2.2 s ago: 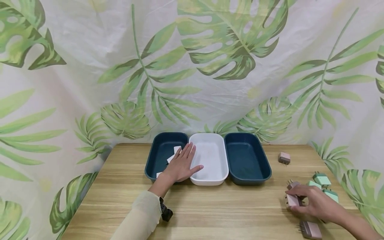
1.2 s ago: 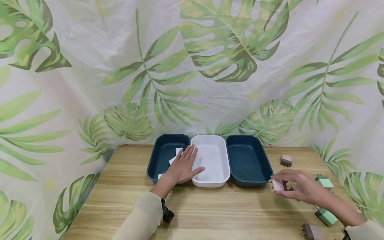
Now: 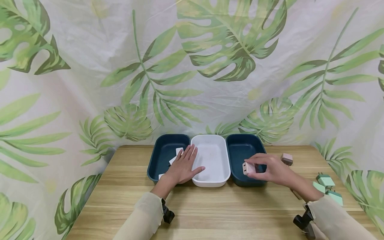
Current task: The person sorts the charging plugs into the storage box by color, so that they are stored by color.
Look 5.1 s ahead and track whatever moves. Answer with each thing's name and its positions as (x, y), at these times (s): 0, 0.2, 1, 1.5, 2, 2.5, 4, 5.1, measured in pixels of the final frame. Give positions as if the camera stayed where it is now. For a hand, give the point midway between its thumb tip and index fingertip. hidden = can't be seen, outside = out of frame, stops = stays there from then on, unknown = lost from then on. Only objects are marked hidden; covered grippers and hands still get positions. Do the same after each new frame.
pink charging plug: (249, 169) (246, 166) (233, 161) (226, 157) (220, 153) (217, 151) (213, 158) (213, 158)
right hand: (240, 168) (236, 167) (223, 161) (216, 156) (210, 154) (207, 151) (205, 149) (215, 151)

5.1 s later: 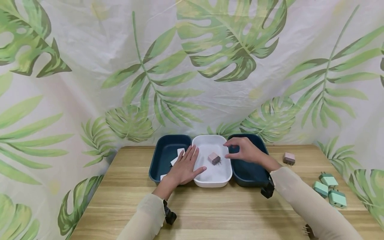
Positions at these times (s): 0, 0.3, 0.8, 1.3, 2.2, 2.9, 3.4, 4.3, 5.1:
right hand: (217, 151) (221, 153) (229, 159) (239, 167) (258, 182) (278, 197) (291, 209) (301, 226) (302, 226)

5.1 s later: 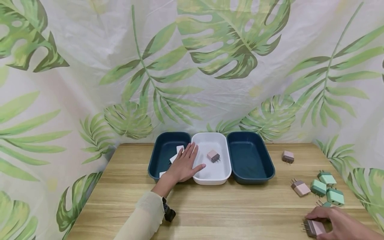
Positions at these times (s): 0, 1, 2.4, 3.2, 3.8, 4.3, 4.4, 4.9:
pink charging plug: (315, 229) (298, 205) (251, 171) (230, 161) (223, 160) (221, 160) (221, 160) (217, 170)
right hand: (300, 224) (284, 204) (239, 170) (219, 160) (212, 158) stops

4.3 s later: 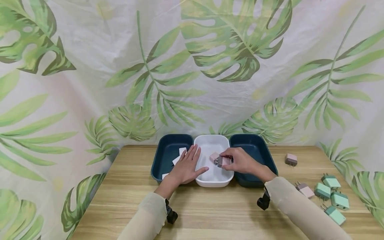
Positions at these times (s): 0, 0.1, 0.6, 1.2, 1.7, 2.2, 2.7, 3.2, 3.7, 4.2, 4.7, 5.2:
pink charging plug: (224, 162) (224, 162) (220, 172) stops
right hand: (213, 161) (213, 161) (214, 161) (218, 163) (228, 165) (238, 168) (253, 170) (267, 172) (281, 180) (287, 184) (291, 189) (292, 190)

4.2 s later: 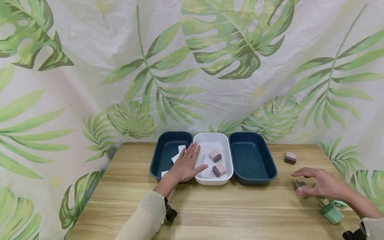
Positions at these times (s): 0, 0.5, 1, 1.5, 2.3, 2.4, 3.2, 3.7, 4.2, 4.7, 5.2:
pink charging plug: (302, 189) (303, 189) (303, 189) (303, 190) (302, 189) (302, 189) (298, 180) (293, 173) (286, 166) (277, 163) (266, 160)
right hand: (286, 182) (290, 187) (291, 188) (291, 190) (288, 189) (288, 188) (288, 179) (283, 173) (275, 167) (267, 163) (256, 160)

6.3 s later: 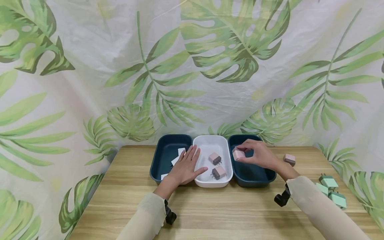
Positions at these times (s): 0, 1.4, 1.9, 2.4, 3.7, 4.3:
pink charging plug: (239, 155) (222, 144) (222, 144) (218, 150) stops
right hand: (229, 154) (212, 144) (211, 144) (213, 142) (232, 146) (250, 147)

